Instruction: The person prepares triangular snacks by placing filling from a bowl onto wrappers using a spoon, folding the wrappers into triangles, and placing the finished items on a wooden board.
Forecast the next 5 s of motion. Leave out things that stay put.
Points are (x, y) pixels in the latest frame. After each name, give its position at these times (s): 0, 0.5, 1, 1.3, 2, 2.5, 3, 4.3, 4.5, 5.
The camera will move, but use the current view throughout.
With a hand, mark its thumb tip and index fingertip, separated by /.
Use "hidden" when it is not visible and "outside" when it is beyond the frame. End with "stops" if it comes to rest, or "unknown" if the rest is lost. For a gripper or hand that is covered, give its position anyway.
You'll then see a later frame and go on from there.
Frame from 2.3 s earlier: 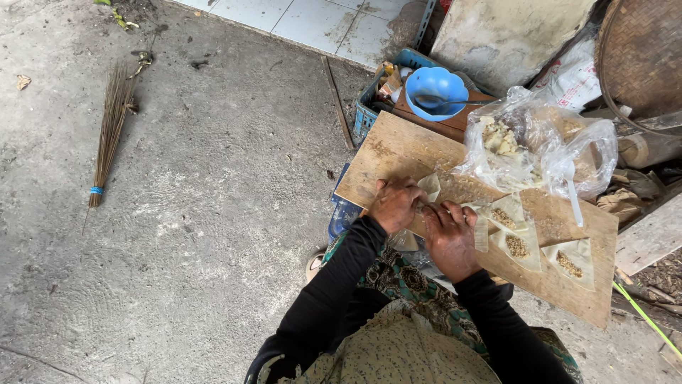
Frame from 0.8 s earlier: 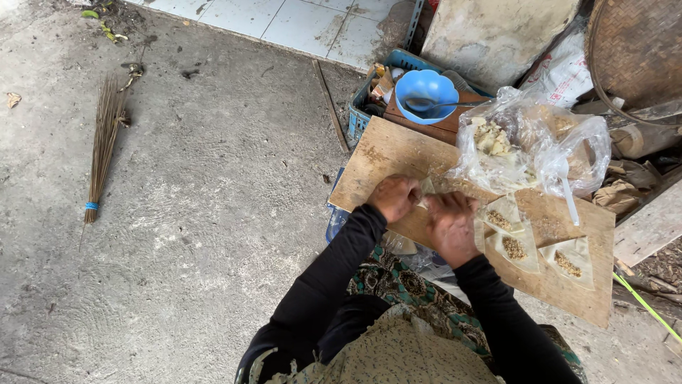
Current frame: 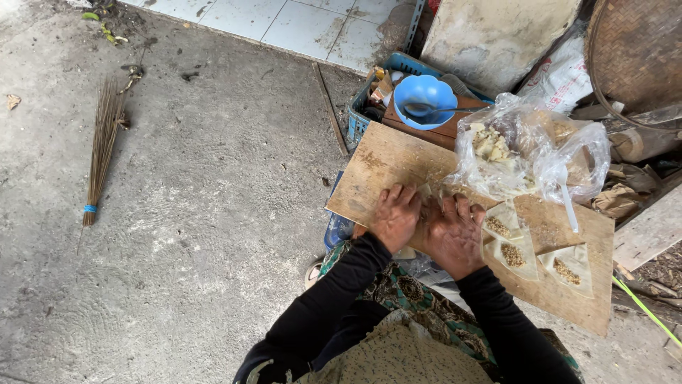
filled pastry wrapper: (429, 198) (428, 191) (424, 184) (397, 182) (399, 192) stops
filled pastry wrapper: (468, 238) (468, 238) (468, 238) (468, 238) (481, 242) (478, 243) (479, 241) (482, 232) stops
left hand: (412, 211)/(415, 196) (410, 198)/(421, 179) (401, 167)/(404, 166) (380, 182)/(383, 175) (444, 220)/(446, 215) (452, 223)/(455, 212) (449, 229)/(444, 227) (443, 223)/(448, 216) (438, 223)/(450, 210) (439, 216)/(451, 215)
right hand: (431, 217)/(435, 201) (431, 202)/(435, 183) (472, 207)/(468, 190) (492, 253)/(494, 250) (471, 245)/(475, 244) (465, 248)/(466, 241) (473, 239)/(475, 234) (471, 240)/(470, 230) (468, 244)/(466, 233) (471, 238)/(471, 232)

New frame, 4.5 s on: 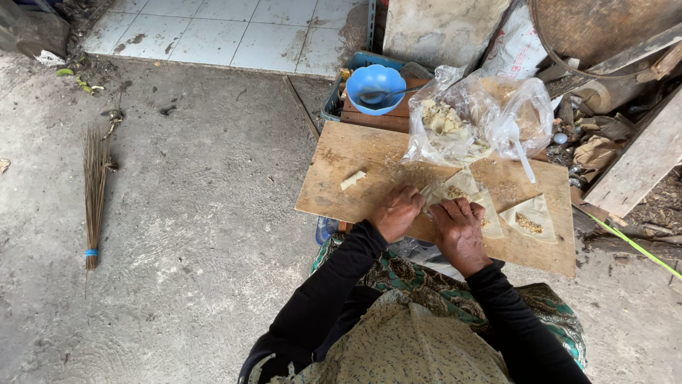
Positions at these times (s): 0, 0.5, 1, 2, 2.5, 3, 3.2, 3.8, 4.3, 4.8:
filled pastry wrapper: (427, 203) (432, 202) (433, 199) (438, 202) (435, 199) (436, 198) (437, 196) (437, 196) (428, 177) (405, 202)
left hand: (412, 204)/(422, 190) (413, 197)/(424, 194) (419, 207)/(420, 200) (421, 207)/(426, 192) (421, 199)/(418, 203) (421, 192)/(430, 188) (425, 199)/(427, 190) (427, 198)/(429, 185) (410, 188)/(414, 178) (398, 198)/(395, 194)
right hand: (437, 218)/(433, 207) (442, 212)/(442, 207) (439, 210)/(440, 204) (486, 184)/(485, 190) (442, 212)/(442, 206) (442, 202)/(445, 199) (447, 201)/(447, 196) (440, 205)/(444, 188) (437, 184)/(444, 176) (435, 200)/(437, 198)

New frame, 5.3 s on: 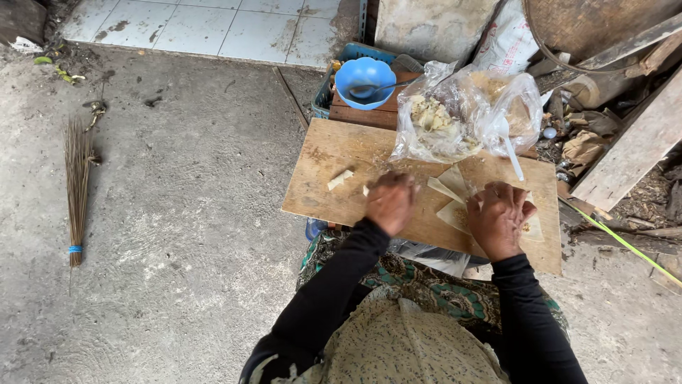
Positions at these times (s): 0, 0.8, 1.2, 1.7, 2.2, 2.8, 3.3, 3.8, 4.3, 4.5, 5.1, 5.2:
filled pastry wrapper: (449, 186) (459, 187) (460, 188) (465, 189) (461, 185) (458, 187) (461, 185) (460, 185) (457, 181) stops
left hand: (412, 185)/(406, 185) (430, 184)/(436, 173) (427, 190)/(431, 184) (442, 186)/(449, 175) (443, 194)/(449, 184) (436, 193)/(444, 189) (443, 193)/(446, 193) (434, 190)/(442, 180) (438, 187)/(438, 183) (438, 189)/(442, 180) (443, 182)/(444, 176) (445, 188)/(444, 179)
right hand: (471, 201)/(478, 202) (472, 195)/(476, 196) (473, 196)/(476, 196) (476, 194)/(472, 188) (460, 208)/(456, 198) (461, 200)/(459, 195) (464, 193)/(462, 189) (465, 204)/(461, 194) (466, 188)/(462, 184) (466, 195)/(458, 190) (468, 192)/(460, 183) (467, 196)/(461, 184)

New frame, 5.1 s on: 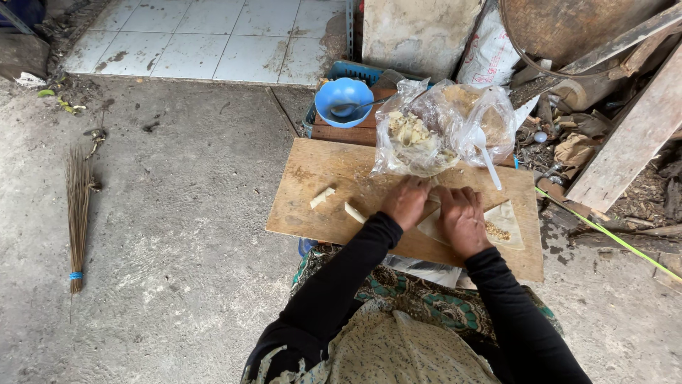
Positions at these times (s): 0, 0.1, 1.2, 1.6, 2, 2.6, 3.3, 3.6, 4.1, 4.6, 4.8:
filled pastry wrapper: (433, 192) (433, 189) (430, 181) (417, 213) (388, 219) stops
filled pastry wrapper: (430, 226) (430, 226) (430, 226) (430, 226) (430, 226) (445, 234) (451, 233) (449, 230) (447, 229) stops
left hand: (424, 191)/(424, 186) (425, 198)/(424, 188) (420, 185)/(420, 179) (414, 209)/(415, 212) (375, 211)/(373, 209) (426, 225)/(420, 218) (443, 220)/(444, 209) (434, 229)/(438, 213) (428, 227)/(440, 219) (430, 234)/(436, 227) (439, 234)/(435, 225)
right hand: (447, 200)/(438, 191) (445, 205)/(439, 193) (435, 195)/(436, 182) (429, 220)/(431, 213) (470, 241)/(475, 241) (465, 231)/(466, 230) (464, 236)/(462, 231) (462, 239)/(464, 233) (452, 249)/(453, 239) (453, 247)/(452, 237) (458, 231)/(459, 225)

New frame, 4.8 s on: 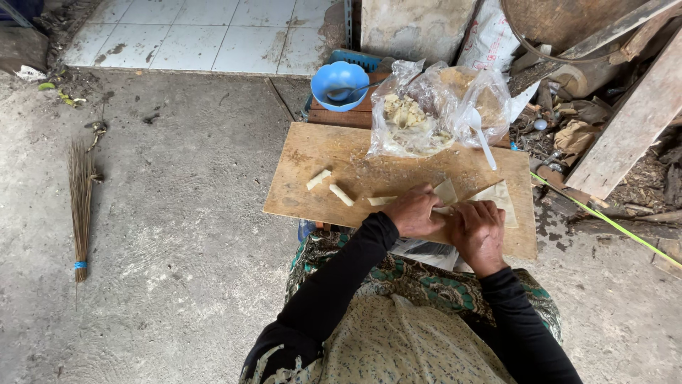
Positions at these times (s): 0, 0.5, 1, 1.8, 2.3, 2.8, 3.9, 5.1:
filled pastry wrapper: (443, 201) (445, 197) (444, 198) (447, 197) (448, 192) (441, 182) (408, 221) (364, 196)
left hand: (437, 217)/(433, 209) (431, 207)/(431, 201) (430, 204)/(426, 204) (426, 203)/(437, 193) (432, 204)/(438, 185) (426, 191)/(428, 175) (395, 215)/(394, 212) (472, 206)/(466, 201)
right hand: (455, 212)/(456, 207) (453, 219)/(452, 205) (453, 211)/(455, 207) (453, 204)/(452, 201) (445, 208)/(451, 190) (444, 197)/(453, 184) (419, 234)/(423, 216) (511, 218)/(513, 217)

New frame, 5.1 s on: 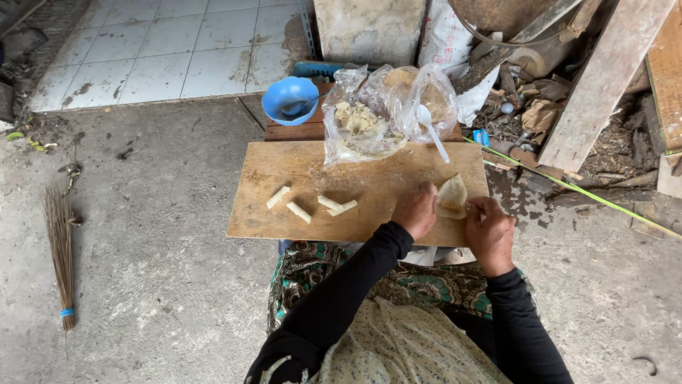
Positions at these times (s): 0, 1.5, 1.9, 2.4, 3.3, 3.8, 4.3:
left hand: (436, 199)/(430, 194) (439, 203)/(443, 198) (436, 204)/(435, 202) (436, 200)/(438, 195) (437, 198)/(437, 195) (436, 195)/(438, 194) (442, 203)/(445, 183)
right hand: (472, 206)/(474, 204) (455, 205)/(457, 202) (454, 205)/(460, 202) (457, 199)/(460, 202) (456, 208)/(461, 202) (462, 197)/(462, 196) (452, 213)/(459, 192)

